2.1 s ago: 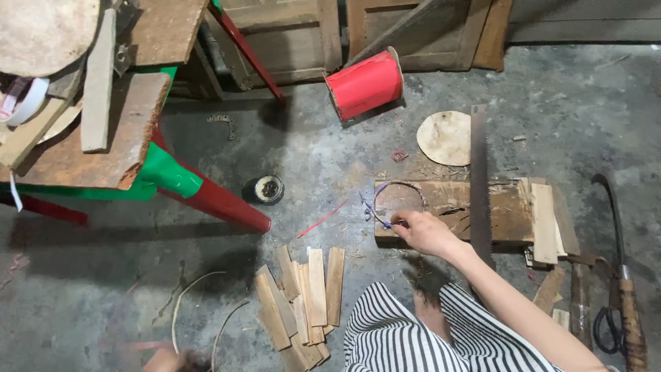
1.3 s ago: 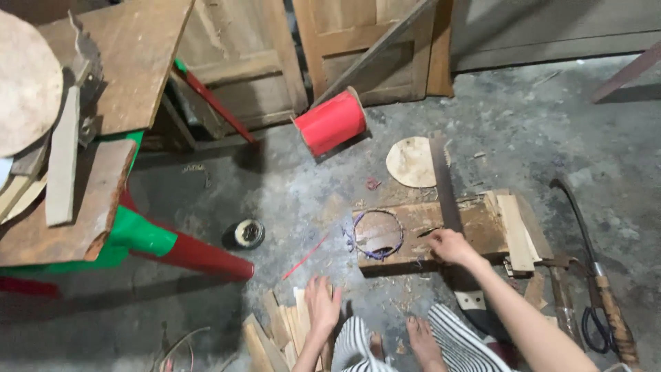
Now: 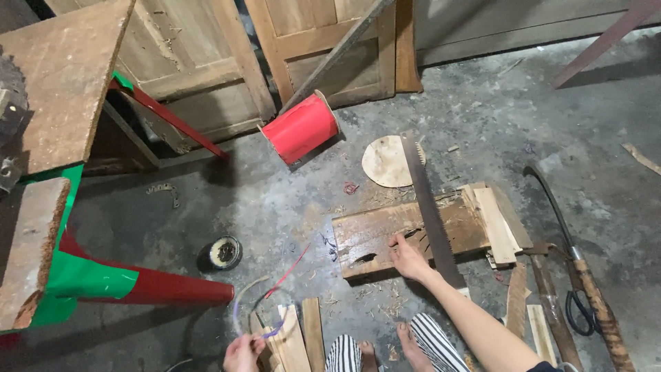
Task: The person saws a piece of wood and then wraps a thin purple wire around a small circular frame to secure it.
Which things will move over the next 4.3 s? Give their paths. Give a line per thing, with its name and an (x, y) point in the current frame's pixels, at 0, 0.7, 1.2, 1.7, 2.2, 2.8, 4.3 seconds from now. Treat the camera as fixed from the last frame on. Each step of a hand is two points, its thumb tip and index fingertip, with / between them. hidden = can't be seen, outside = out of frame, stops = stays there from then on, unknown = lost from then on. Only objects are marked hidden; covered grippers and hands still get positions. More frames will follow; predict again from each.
small circular frame wrapped with purple wire: (259, 308) (242, 328) (253, 300) (350, 210) (347, 211) (350, 221) hidden
left hand: (245, 330)/(251, 331) (234, 343)/(243, 346) (247, 323)/(243, 322) (331, 230)/(325, 224) (333, 236)/(321, 225) (352, 254)/(357, 245) (244, 112)/(246, 112)
right hand: (393, 254)/(392, 245) (392, 256)/(390, 246) (391, 256)/(388, 246) (406, 207)/(386, 214) (376, 213)/(377, 209) (363, 230)/(360, 226) (232, 364)/(152, 350)

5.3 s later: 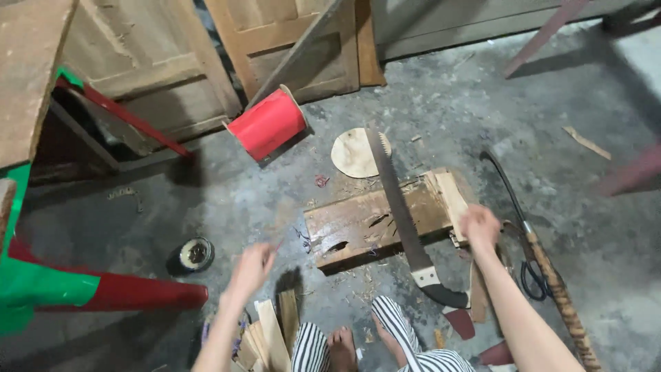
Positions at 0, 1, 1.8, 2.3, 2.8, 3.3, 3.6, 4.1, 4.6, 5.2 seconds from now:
flat light-brown wooden slat: (478, 291) (480, 273) (508, 223) (372, 213) (342, 211) (319, 220) (315, 221) (315, 220) (313, 216) (312, 208)
long hand saw with black and white handle: (404, 222) (404, 222) (404, 222) (404, 222) (404, 222) (404, 215) (400, 214) (398, 216) (367, 215) (365, 221)
left hand: (272, 257)/(275, 251) (299, 328)/(300, 322) (299, 325)/(299, 319) (353, 262)/(341, 230) (335, 246)/(326, 217) (310, 239)/(310, 218) (315, 240)/(310, 218) (316, 234)/(314, 216) (330, 228)/(325, 208) (327, 216)/(326, 204)
right hand: (470, 210)/(468, 207) (469, 281)/(491, 277) (498, 230)/(495, 218) (369, 224)/(361, 210) (334, 226)/(340, 211) (417, 277)/(428, 257) (417, 294)/(437, 267) (419, 296)/(435, 272) (390, 274)/(393, 266) (388, 283)/(392, 278)

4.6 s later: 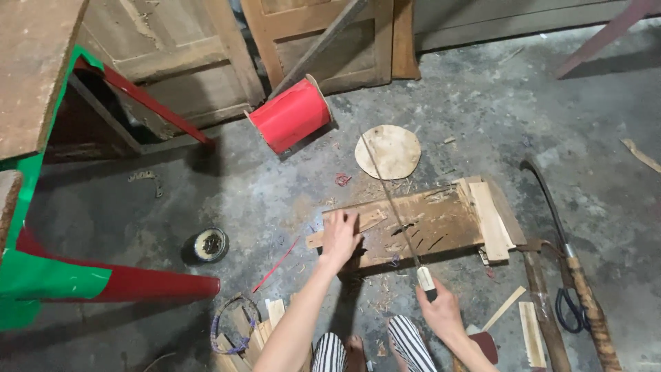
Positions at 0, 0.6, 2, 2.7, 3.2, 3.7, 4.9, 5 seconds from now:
long hand saw with black and white handle: (402, 227) (398, 233) (390, 227) (399, 244) (398, 240) (396, 241) (400, 246) (399, 246)
left hand: (358, 236)/(354, 214) (355, 222)/(354, 209) (357, 218)/(355, 206) (363, 223)/(358, 204) (360, 210)/(358, 209) (359, 216)/(358, 206) (360, 222)/(360, 210) (360, 223)/(362, 209)
right hand: (421, 293)/(424, 283) (417, 302)/(422, 295) (415, 296)/(416, 285) (421, 313)/(426, 302) (416, 307)/(424, 294) (416, 309)/(423, 296) (420, 316)/(429, 300) (420, 315)/(428, 301)

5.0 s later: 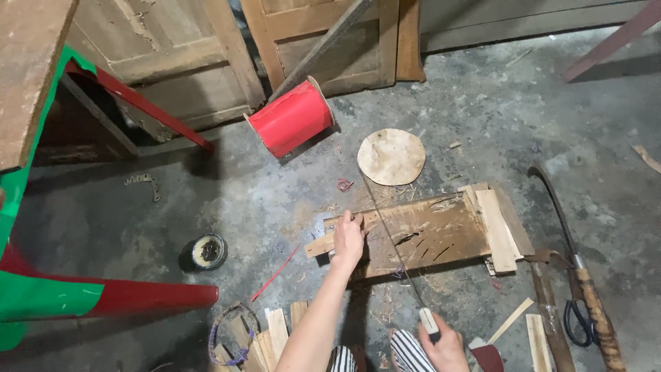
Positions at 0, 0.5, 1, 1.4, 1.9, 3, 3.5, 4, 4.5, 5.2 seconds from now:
long hand saw with black and white handle: (400, 258) (398, 250) (390, 242) (381, 221) (384, 225) (382, 222) (383, 222) (403, 237) (395, 236) (393, 249)
right hand: (421, 329)/(429, 313) (420, 319)/(424, 306) (414, 313)/(420, 301) (403, 294)/(405, 285) (407, 298)/(410, 290) (406, 297)/(407, 289) (408, 297)/(409, 286) (423, 315)/(429, 306) (417, 315)/(421, 305) (418, 322)/(423, 308)

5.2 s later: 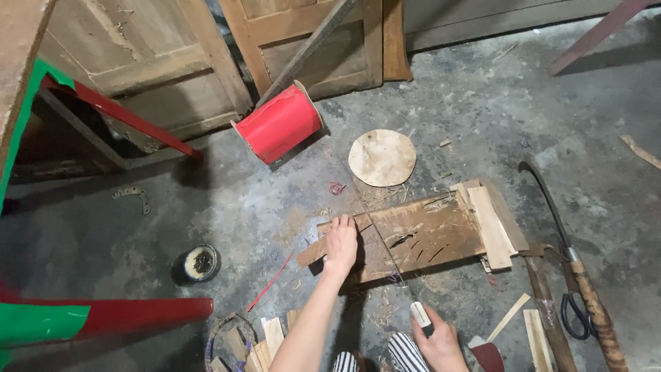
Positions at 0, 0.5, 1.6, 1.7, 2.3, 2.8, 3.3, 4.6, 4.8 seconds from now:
long hand saw with black and white handle: (388, 251) (391, 252) (389, 249) (390, 250) (385, 248) (385, 253) (373, 235) (389, 259) (370, 224)
right hand: (416, 324)/(421, 309) (418, 326)/(423, 312) (415, 324)/(420, 314) (415, 324)/(421, 314) (411, 320)/(415, 308) (407, 324)/(413, 309) (398, 308)/(403, 296) (412, 329)/(417, 313) (397, 299)/(400, 288)

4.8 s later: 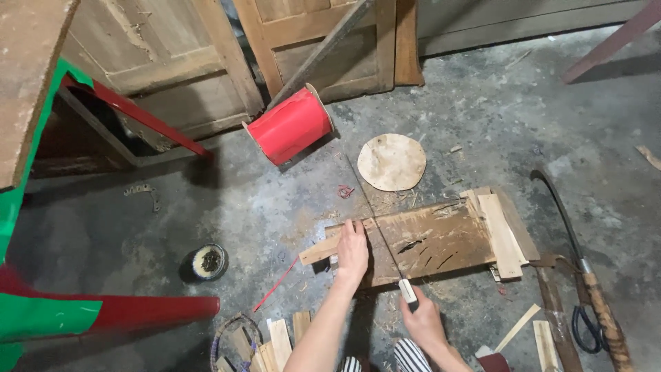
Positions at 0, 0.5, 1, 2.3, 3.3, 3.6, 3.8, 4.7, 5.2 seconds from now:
long hand saw with black and white handle: (379, 228) (381, 230) (392, 259) (391, 251) (394, 258) (387, 240) (392, 255) (394, 259) (382, 232)
right hand: (405, 305)/(408, 294) (407, 306)/(409, 296) (417, 329)/(420, 313) (413, 323)/(418, 307) (412, 331)/(417, 316) (407, 315)/(410, 305) (413, 330)/(419, 314) (419, 334)/(424, 319) (407, 305)/(408, 294)

